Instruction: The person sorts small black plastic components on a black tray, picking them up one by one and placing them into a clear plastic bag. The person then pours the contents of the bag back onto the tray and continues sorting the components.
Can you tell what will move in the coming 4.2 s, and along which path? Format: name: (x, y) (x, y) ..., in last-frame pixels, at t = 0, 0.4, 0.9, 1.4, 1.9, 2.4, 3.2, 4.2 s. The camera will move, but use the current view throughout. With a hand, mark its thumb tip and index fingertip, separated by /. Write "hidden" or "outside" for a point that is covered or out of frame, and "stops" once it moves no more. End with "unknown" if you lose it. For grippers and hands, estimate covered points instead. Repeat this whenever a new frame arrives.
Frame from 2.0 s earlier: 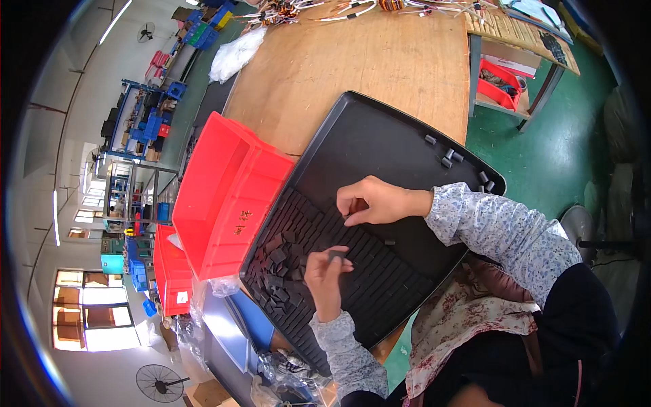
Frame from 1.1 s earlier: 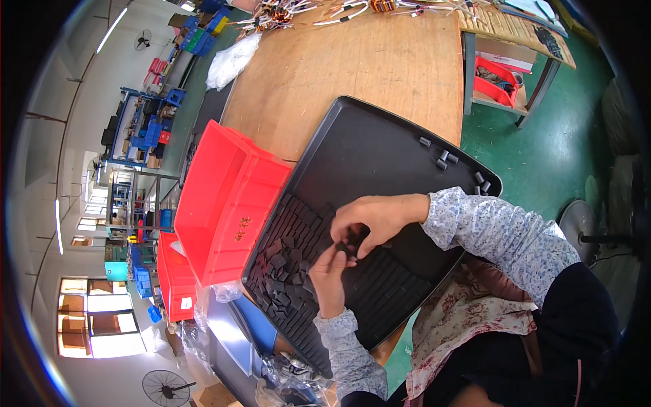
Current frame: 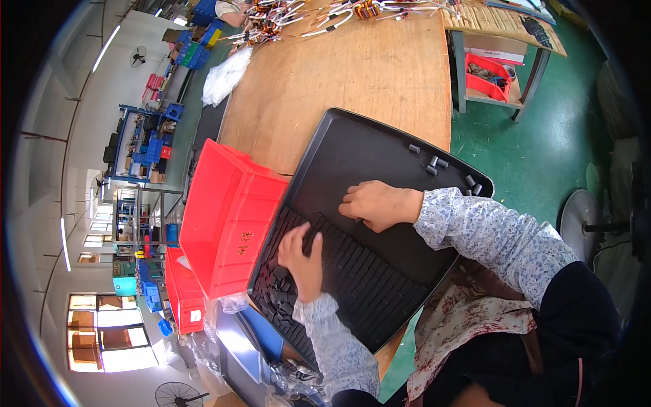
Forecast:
small black plastic case: hidden hidden (343, 258) (350, 257) (354, 258) (322, 233) hidden hidden
small gray component: hidden hidden (342, 233) (342, 249) (348, 256) hidden hidden hidden
bunch of small gray components: (436, 164) (436, 164) (436, 164) (436, 164) (436, 164) (427, 201) (408, 259) (410, 268)
left hand: (320, 236)/(307, 226) (327, 261)/(314, 257) (347, 259)/(347, 266) (357, 258)/(353, 253) (353, 259)/(352, 250) (322, 237)/(318, 223) (302, 251)/(289, 237) (338, 270)/(333, 265)
right hand: (369, 221)/(356, 214) (361, 221)/(351, 216) (346, 231)/(347, 225) (343, 246)/(345, 245) (354, 256)/(349, 252) (418, 172)/(418, 160) (408, 261)/(408, 247) (372, 228)/(364, 223)

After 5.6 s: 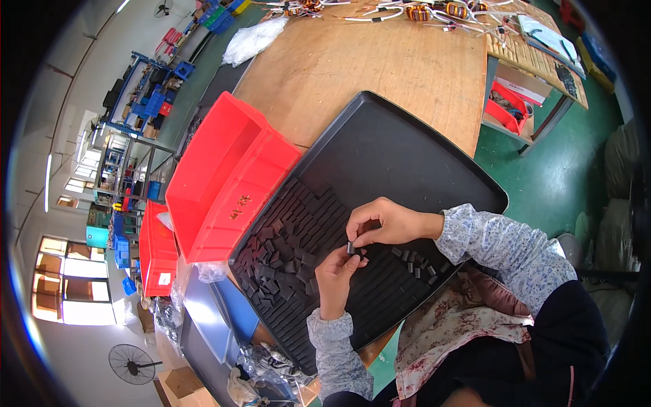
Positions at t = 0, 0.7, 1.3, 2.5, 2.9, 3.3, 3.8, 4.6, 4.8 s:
small black plastic case: (359, 252) (355, 257) (363, 251) (359, 245) (316, 179) hidden hidden hidden hidden
small black plastic case: hidden hidden hidden hidden hidden hidden (340, 242) (366, 238) (366, 240)
left hand: (358, 255)/(356, 245) (367, 255)/(366, 247) (364, 252)/(364, 240) (359, 249)/(360, 236) (322, 179)/(321, 169) (328, 191)/(322, 182) (348, 236)/(347, 246) (369, 241)/(368, 233) (369, 242)/(368, 234)
right hand: (357, 244)/(359, 241) (361, 248)/(353, 245) (360, 244)/(354, 239) (369, 242)/(362, 235) (378, 243)/(372, 231) (367, 223)/(365, 213) (401, 250)/(390, 235) (373, 231)/(366, 220) (369, 232)/(363, 226)

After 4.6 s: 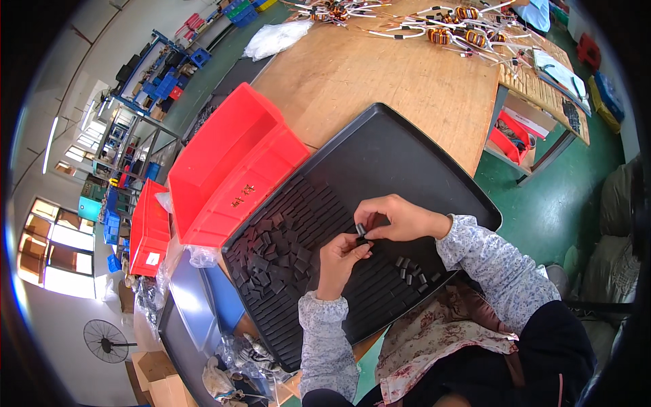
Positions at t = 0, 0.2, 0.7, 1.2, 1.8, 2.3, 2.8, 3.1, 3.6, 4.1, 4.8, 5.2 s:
small black plastic case: (362, 242) (362, 243) (361, 243) (354, 232) (315, 184) hidden hidden hidden hidden hidden hidden hidden
left hand: (365, 244)/(364, 238) (365, 246)/(364, 238) (365, 247)/(364, 237) (352, 233)/(355, 224) (319, 180)/(319, 171) (318, 186)/(322, 178) (329, 201)/(330, 191) (377, 259)/(373, 249) (379, 261)/(382, 255) (383, 263)/(383, 259) (382, 264)/(382, 262) (378, 262)/(381, 259)
right hand: (370, 235)/(365, 224) (366, 235)/(362, 229) (369, 235)/(366, 229) (364, 217)/(364, 216) (397, 197)/(391, 209) (392, 219)/(386, 225) (395, 221)/(388, 227) (384, 246)/(376, 243) (385, 262)/(375, 253) stops

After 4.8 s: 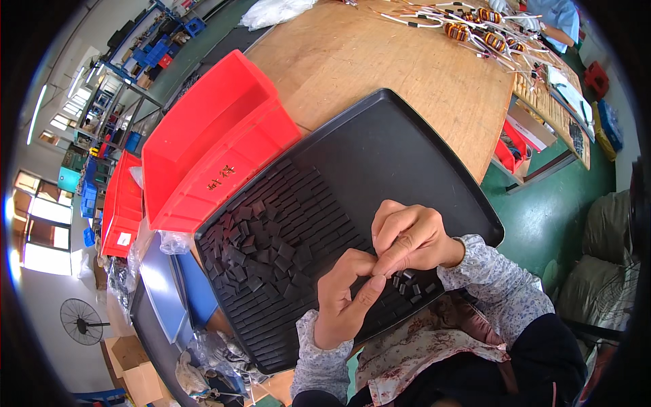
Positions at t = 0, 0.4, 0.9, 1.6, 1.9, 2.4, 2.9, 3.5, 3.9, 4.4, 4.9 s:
left hand: (383, 278)/(382, 274) (378, 274)/(381, 270) (382, 272)/(381, 268) (387, 273)/(382, 270) (387, 273)/(383, 268) (385, 270)/(381, 268) (386, 270)/(379, 271) (373, 268)/(373, 265) (369, 265)/(372, 262) (392, 283)/(386, 276) (453, 313)/(455, 297)
right hand: (388, 281)/(377, 271) (387, 279)/(377, 269) (389, 273)/(382, 267) (389, 276)/(384, 269) (390, 276)/(384, 269) (387, 266)/(383, 268) (384, 270)/(381, 269) (381, 272)/(375, 264) (380, 272)/(375, 264) (398, 295)/(388, 283) (429, 303)/(442, 302)

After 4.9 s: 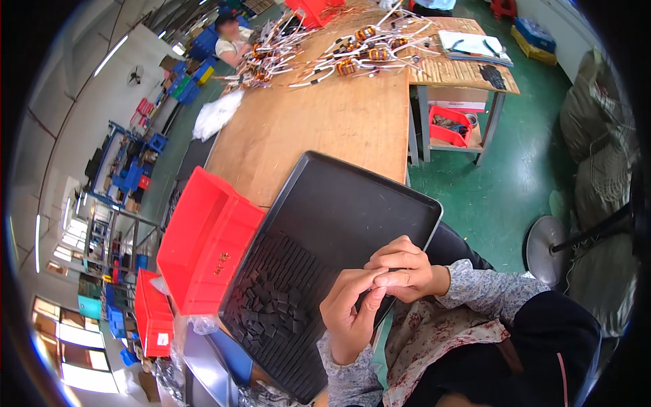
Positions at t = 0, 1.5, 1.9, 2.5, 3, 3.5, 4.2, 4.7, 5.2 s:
left hand: (383, 285)/(378, 273) (404, 288)/(398, 286) (404, 291)/(397, 292) (408, 293)/(399, 294) (408, 294)/(401, 295) (407, 294)/(400, 297) (404, 292)/(401, 279) (407, 297)/(404, 281) (407, 297)/(405, 284)
right hand: (375, 288)/(369, 280) (395, 307)/(390, 287) (397, 312)/(388, 292) unknown

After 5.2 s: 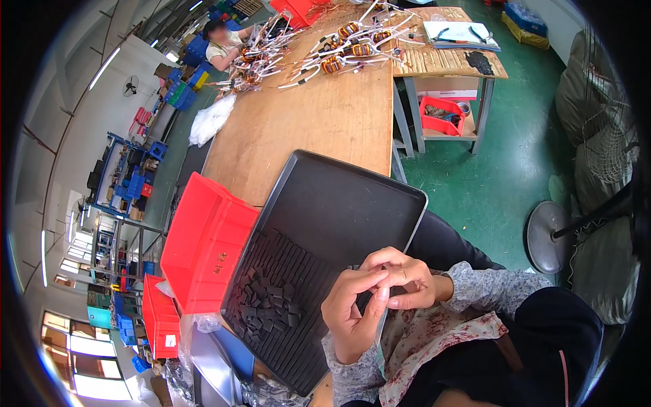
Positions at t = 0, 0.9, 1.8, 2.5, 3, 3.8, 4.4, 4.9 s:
small gray component: hidden hidden hidden hidden hidden hidden (310, 258) (294, 282)
left hand: (386, 286)/(381, 273) (385, 288)/(382, 276) (387, 287)/(380, 275) (386, 288)/(382, 277) (347, 287)/(345, 276) (297, 292)/(288, 285) (308, 293)/(304, 297) (309, 287)/(304, 285)
right hand: (389, 304)/(370, 290) (388, 306)/(370, 293) (399, 301)/(372, 292) (398, 302)/(372, 293) (387, 274)/(371, 276) (362, 256)/(354, 252) (314, 260)/(313, 253) (293, 279)/(295, 277)

